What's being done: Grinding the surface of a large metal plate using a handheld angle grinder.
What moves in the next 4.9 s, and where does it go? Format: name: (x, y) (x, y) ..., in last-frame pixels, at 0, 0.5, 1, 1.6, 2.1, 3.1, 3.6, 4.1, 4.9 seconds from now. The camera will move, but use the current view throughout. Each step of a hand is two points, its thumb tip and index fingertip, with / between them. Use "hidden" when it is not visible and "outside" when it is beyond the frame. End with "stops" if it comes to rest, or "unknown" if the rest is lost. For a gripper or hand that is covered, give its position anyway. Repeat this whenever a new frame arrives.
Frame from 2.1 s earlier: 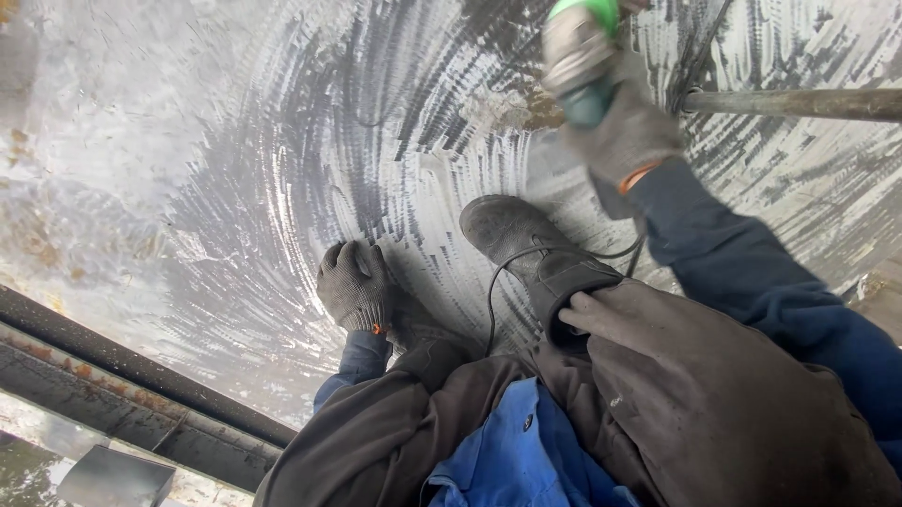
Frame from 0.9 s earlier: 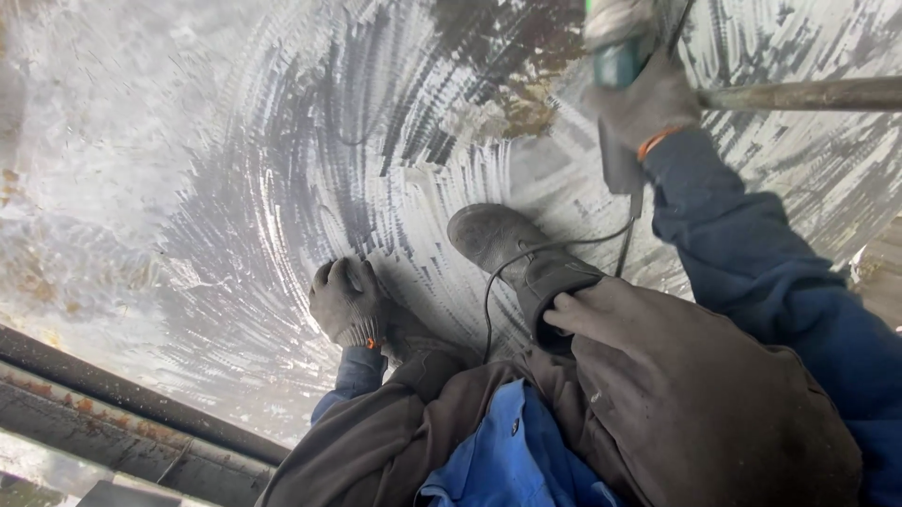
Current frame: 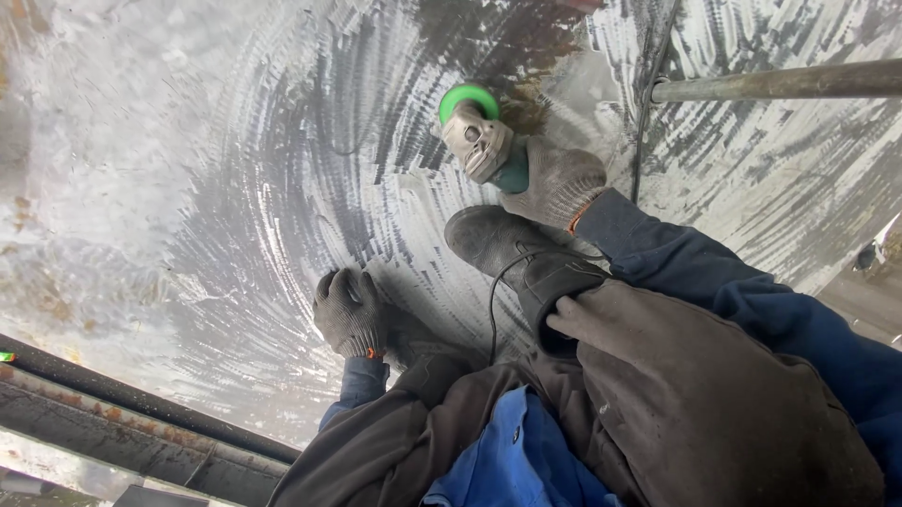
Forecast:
angle grinder with green disc: (509, 166) (536, 158) (600, 98) (618, 101) (599, 111) (512, 212) (550, 199) (555, 174) (518, 184)
right hand: (509, 188)/(527, 144) (524, 175)/(560, 140) (571, 122)/(615, 102) (581, 129)/(626, 105) (572, 135)/(616, 106) (512, 218)/(539, 199) (543, 207)/(577, 175) (544, 200)/(575, 165) (513, 206)/(542, 173)

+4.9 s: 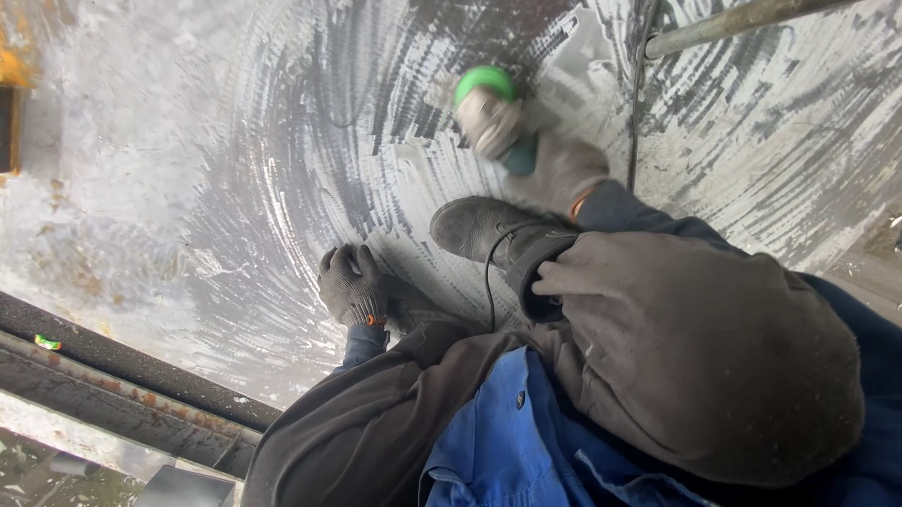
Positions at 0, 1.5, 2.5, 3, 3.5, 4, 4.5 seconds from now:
angle grinder with green disc: (517, 155) (553, 172) (587, 83) (571, 107) (545, 128) (522, 148) (487, 192)
left hand: (365, 250)/(353, 253) (363, 252)/(351, 253) (367, 254)/(356, 257) (371, 256)/(361, 259) (375, 258)/(365, 262) stops
right hand: (512, 176)/(542, 144) (547, 155)/(588, 134) (564, 114)/(604, 90) (545, 129)/(576, 102) (533, 153)/(567, 126) (517, 174)/(542, 136) (494, 202)/(512, 159)

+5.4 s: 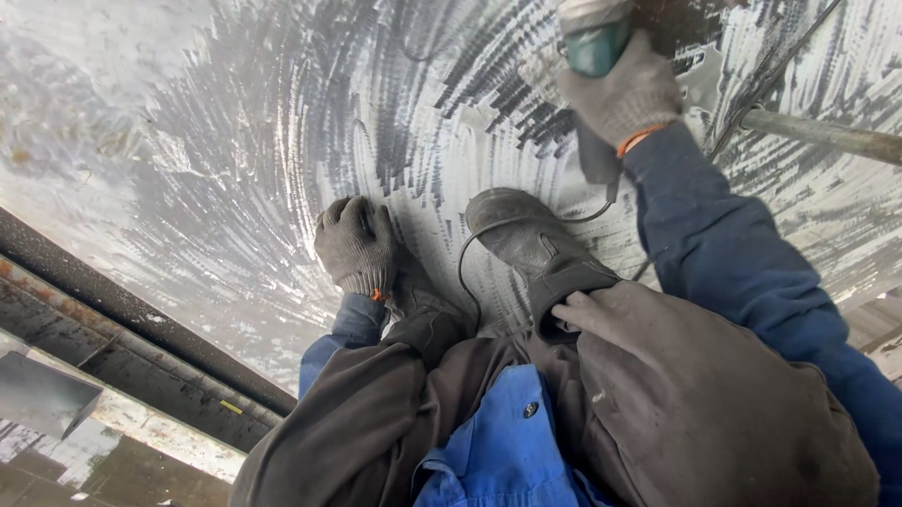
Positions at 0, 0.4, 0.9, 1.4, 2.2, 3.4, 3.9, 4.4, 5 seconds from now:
angle grinder with green disc: (596, 51) (490, 144) (495, 163) (554, 101) (552, 174) (552, 172) (562, 168) (531, 165) (627, 85)
left hand: (382, 209)/(362, 204) (378, 213)/(360, 205) (380, 215)/(360, 207) (380, 212)/(358, 203) (375, 217)/(358, 208) (373, 215)/(359, 211) (373, 216)/(360, 211) (370, 213)/(359, 212) (400, 212)/(409, 176)
right hand: (562, 85)/(623, 40) (500, 135)/(529, 109) (504, 146)/(536, 120) (537, 128)/(585, 73) (549, 201)/(569, 155) (553, 216)/(572, 149) (552, 193)/(591, 147) (530, 190)/(562, 131) (580, 128)/(610, 30)

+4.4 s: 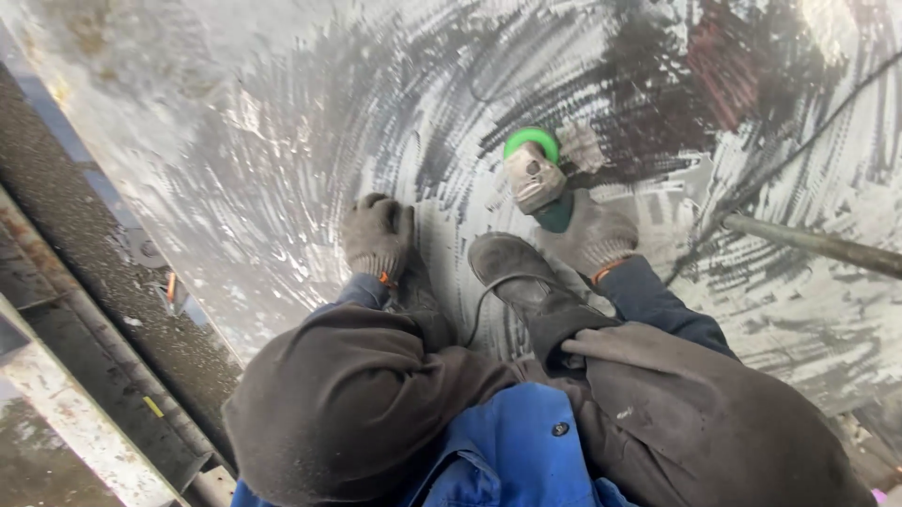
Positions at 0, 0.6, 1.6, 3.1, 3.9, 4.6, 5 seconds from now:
angle grinder with green disc: (551, 210) (659, 128) (621, 254) (588, 266) (559, 218) (545, 243) (514, 233)
black power cord: (496, 283) (496, 283) (496, 283) (391, 171) (452, 180) stops
left hand: (408, 209)/(397, 207) (457, 189)/(464, 173) (494, 291)/(466, 233) (399, 177)/(366, 162) (522, 233)/(500, 247) (495, 270)/(493, 242) (491, 263)/(482, 257)
right hand: (546, 229)/(582, 189) (619, 150)/(653, 89) (611, 250)/(585, 249) (574, 266)/(568, 271) (556, 228)/(555, 236) (558, 254)/(556, 257) (531, 251)/(536, 251)

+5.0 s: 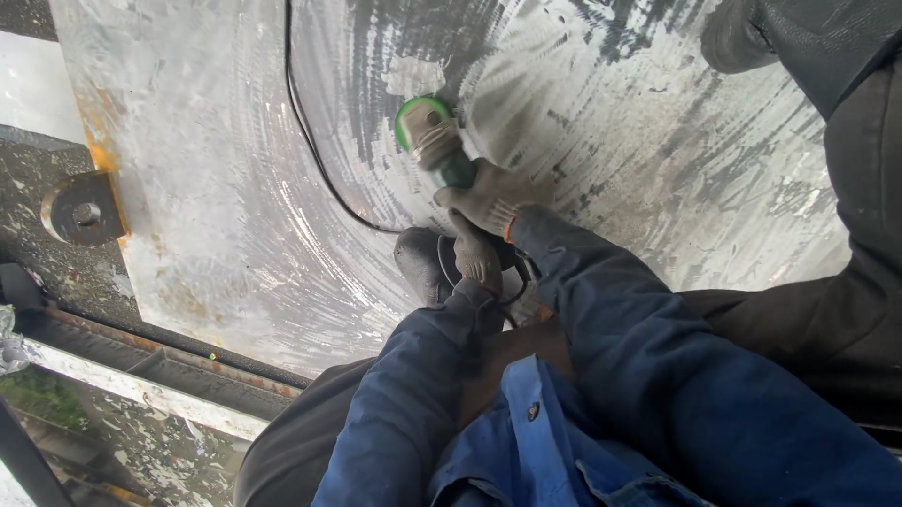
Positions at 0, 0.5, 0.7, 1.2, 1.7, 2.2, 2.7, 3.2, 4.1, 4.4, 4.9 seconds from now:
angle grinder with green disc: (457, 175) (502, 157) (490, 160) (488, 187) (513, 192) (540, 170) (574, 147) (585, 147) (605, 130) (558, 197) (536, 115)
left hand: (476, 209)/(479, 205) (516, 196)/(500, 188) (517, 198)/(499, 192) (493, 185)/(506, 185) (510, 180)/(525, 178) (527, 156)/(544, 164) (566, 142)/(572, 153) (573, 141)/(588, 153) (600, 120)/(602, 135) (557, 171)/(563, 190) (544, 69)/(546, 81)
right hand: (448, 190)/(475, 174) (480, 166)/(499, 159) (470, 178)/(490, 166) (504, 185)/(515, 175) (526, 194)/(529, 185) (546, 177)/(546, 168) (575, 159)/(574, 153) (606, 165)/(595, 157) (607, 163)/(594, 150) (588, 199)/(592, 197) (535, 119)/(543, 116)

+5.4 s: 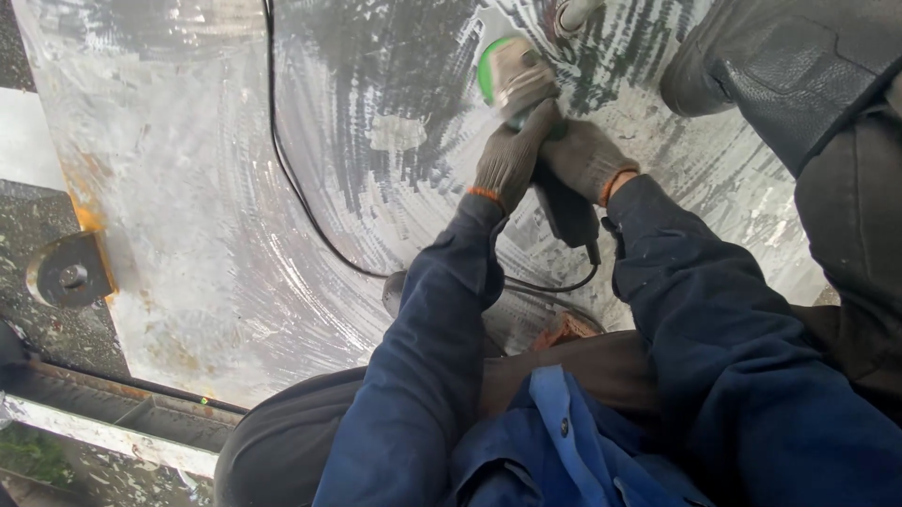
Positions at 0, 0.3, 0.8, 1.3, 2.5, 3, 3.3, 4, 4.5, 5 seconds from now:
angle grinder with green disc: (538, 137) (516, 138) (529, 138) (525, 102) (517, 109) (523, 94) (509, 98) (491, 109) (493, 114) (465, 183)
left hand: (542, 100)/(543, 118) (521, 105)/(524, 120) (525, 102)/(522, 118) (523, 78)/(525, 106) (521, 74)/(514, 83) (520, 55)/(516, 83) (512, 56)/(509, 88) (492, 60)/(489, 85) (489, 76)/(486, 96) (456, 157)/(461, 151)
right hand: (541, 159)/(538, 150) (526, 156)/(524, 153) (538, 157)/(536, 152) (524, 133)/(526, 129) (520, 130)/(517, 125) (518, 108)/(522, 100) (509, 112)/(514, 110) (485, 109)/(500, 113) (492, 136)/(493, 129) (464, 189)/(474, 180)

